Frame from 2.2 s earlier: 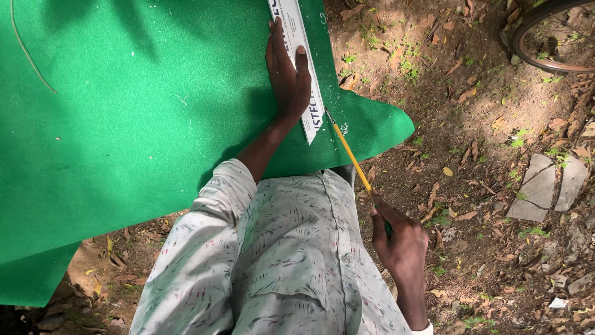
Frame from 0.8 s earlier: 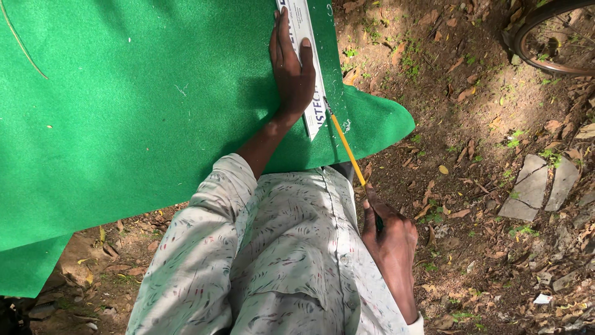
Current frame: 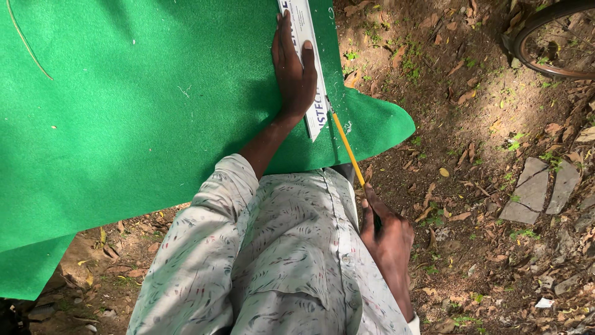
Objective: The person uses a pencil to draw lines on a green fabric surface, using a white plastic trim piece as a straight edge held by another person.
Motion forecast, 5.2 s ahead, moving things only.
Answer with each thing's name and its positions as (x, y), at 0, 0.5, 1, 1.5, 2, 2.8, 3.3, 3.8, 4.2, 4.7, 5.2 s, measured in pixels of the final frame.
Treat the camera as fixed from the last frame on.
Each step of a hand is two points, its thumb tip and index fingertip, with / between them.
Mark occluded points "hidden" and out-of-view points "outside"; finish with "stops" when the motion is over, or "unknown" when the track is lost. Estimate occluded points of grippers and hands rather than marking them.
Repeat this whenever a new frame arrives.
yellow hand saw with green handle: (353, 160) (351, 157) (352, 154) (351, 151) (351, 147) (349, 148) (346, 142) (345, 140) (349, 140) (348, 140) (355, 130)
long white plastic trim piece: (307, 65) (306, 65) (308, 66) (308, 68) (307, 64) (306, 65) (306, 63) (305, 62) (306, 61) outside outside
left hand: (307, 44)/(285, 14) (305, 44)/(286, 15) (307, 43)/(286, 15) (307, 43)/(287, 14) (307, 43)/(286, 15) (306, 43)/(286, 15) (306, 41)/(285, 13) (306, 43)/(285, 15) (306, 43)/(286, 15) (310, 49)/(283, 18) (310, 55)/(287, 26)
right hand: (366, 204)/(367, 185) (365, 199)/(368, 184) (366, 200)/(371, 181) (363, 198)/(366, 179) (364, 193)/(366, 172) (360, 195)/(364, 177) (360, 191)/(361, 169) (357, 185)/(358, 161) (363, 186)/(364, 164) (355, 178)/(363, 157) (364, 159)/(369, 152)

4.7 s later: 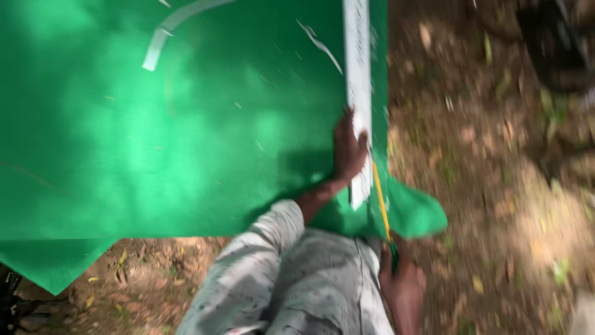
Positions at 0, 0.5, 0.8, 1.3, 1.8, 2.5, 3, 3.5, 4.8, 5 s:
yellow hand saw with green handle: (384, 212) (388, 208) (387, 208) (384, 196) (382, 200) (383, 218) (379, 211) (380, 213) stops
long white plastic trim piece: (358, 98) (359, 46) (356, 37) (355, 21) (363, 22) (360, 94) (357, 108) (360, 112) (362, 125) (361, 124)
left hand: (365, 133)/(351, 109) (365, 138)/(353, 115) (364, 137)/(351, 113) (365, 139)/(352, 115) (368, 140)/(355, 115) (360, 137)/(348, 116) (358, 135)/(346, 112) (371, 145)/(365, 123) (395, 191)/(383, 189) (394, 192)/(379, 190)
right hand: (385, 247)/(394, 230) (391, 236)/(397, 231) (390, 229)/(396, 226) (393, 224)/(398, 218) (387, 219)/(393, 210) (383, 262)/(389, 239) (381, 253)/(385, 230) (381, 253)/(385, 231) (381, 251)/(386, 229) (384, 247)/(389, 228)

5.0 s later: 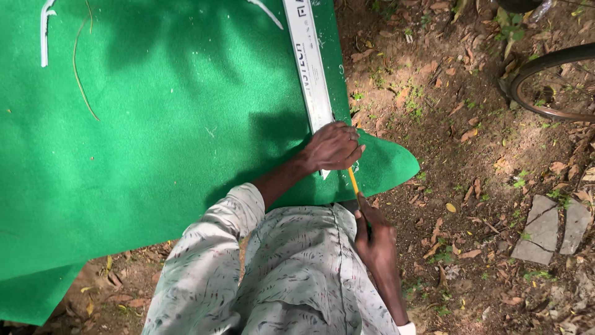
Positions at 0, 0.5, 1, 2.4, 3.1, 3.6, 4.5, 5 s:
yellow hand saw with green handle: (352, 178) (352, 173) (348, 168) (345, 161) (348, 157) (347, 154) (349, 163) (346, 159)
long white plastic trim piece: (313, 84) (316, 89) (314, 94) (313, 92) (313, 89) (314, 89) (300, 34) (294, 21)
left hand: (361, 150)/(347, 151) (359, 148)/(347, 150) (356, 143)/(346, 144) (350, 137)/(342, 138) (352, 135)/(338, 135) (351, 131)/(339, 131) (352, 134)/(342, 139) (350, 137)/(336, 138)
right hand: (358, 211)/(361, 190) (361, 212)/(361, 189) (357, 207)/(357, 184) (353, 199)/(353, 175) (355, 196)/(357, 174) (355, 195)/(355, 170) (347, 197)/(356, 177) (347, 197)/(355, 176)

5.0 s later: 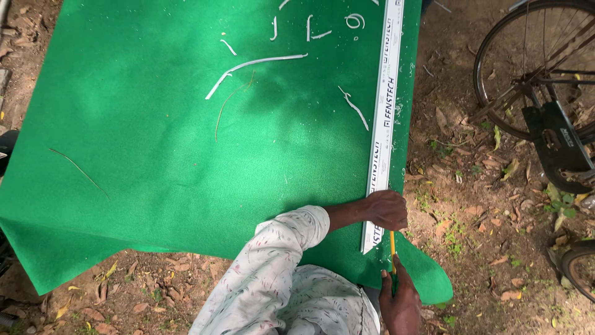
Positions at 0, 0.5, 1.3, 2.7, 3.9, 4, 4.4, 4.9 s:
long white plastic trim piece: (384, 121) (386, 119) (383, 155) (378, 168) (379, 171) stops
right hand: (386, 273)/(397, 257) (391, 272)/(400, 255) (389, 275)/(395, 258) (389, 268)/(395, 249) (388, 260)/(394, 240) stops

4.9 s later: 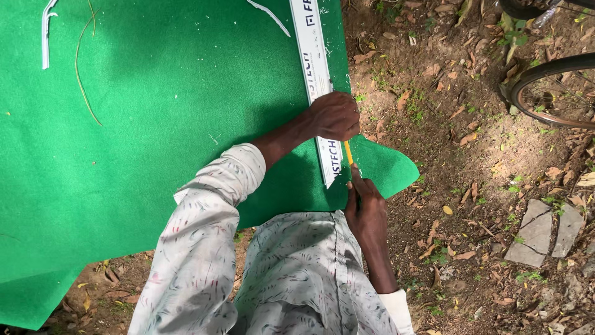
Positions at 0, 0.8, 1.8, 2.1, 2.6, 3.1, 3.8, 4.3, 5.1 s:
yellow hand saw with green handle: (348, 149) (347, 146) (349, 146) (349, 136) (350, 132) (355, 132) (347, 133) (348, 126) (346, 123)
long white plastic trim piece: (319, 86) (318, 86) (318, 79) (306, 21) outside (318, 20) (314, 36) (316, 45) (316, 50)
left hand: (354, 125)/(339, 125) (354, 122)/(341, 123) (356, 117)/(347, 119) (354, 122)/(332, 116) (361, 113)/(341, 110) (355, 112)/(345, 111) (352, 103)/(342, 107) (359, 102)/(343, 103) (349, 102)/(330, 97)
right hand: (352, 185)/(354, 164) (351, 184)/(353, 161) (353, 180)/(356, 160) (354, 173)/(355, 153) (351, 168)/(354, 147) (356, 167)/(360, 148) (349, 171)/(351, 149) (351, 166)/(352, 142) (349, 164)/(352, 136)

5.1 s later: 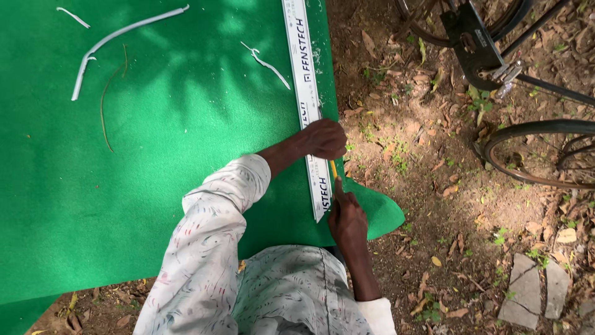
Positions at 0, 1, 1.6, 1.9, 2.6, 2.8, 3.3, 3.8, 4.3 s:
yellow hand saw with green handle: (333, 167) (332, 153) (333, 151) (334, 149) (332, 142) (333, 139) (331, 136) (331, 131) (331, 127)
long white plastic trim piece: (309, 106) (311, 115) (311, 115) (314, 118) (314, 122) (313, 124) (311, 125) (312, 130) (312, 133)
left hand: (336, 150)/(319, 145) (339, 134)/(321, 132) (342, 132)/(332, 130) (344, 131)/(333, 128) (346, 125)/(335, 121) (340, 125)/(327, 121) (341, 123)/(328, 118) (338, 114)/(325, 114) (343, 113)/(329, 110)
right hand: (336, 201)/(339, 176) (334, 188)/(337, 164) (337, 184)/(339, 161) (337, 181)/(339, 158) (337, 174)/(337, 151) (336, 171)/(337, 147) (336, 166)/(334, 142) (337, 161)/(336, 138) (334, 158)/(336, 134)

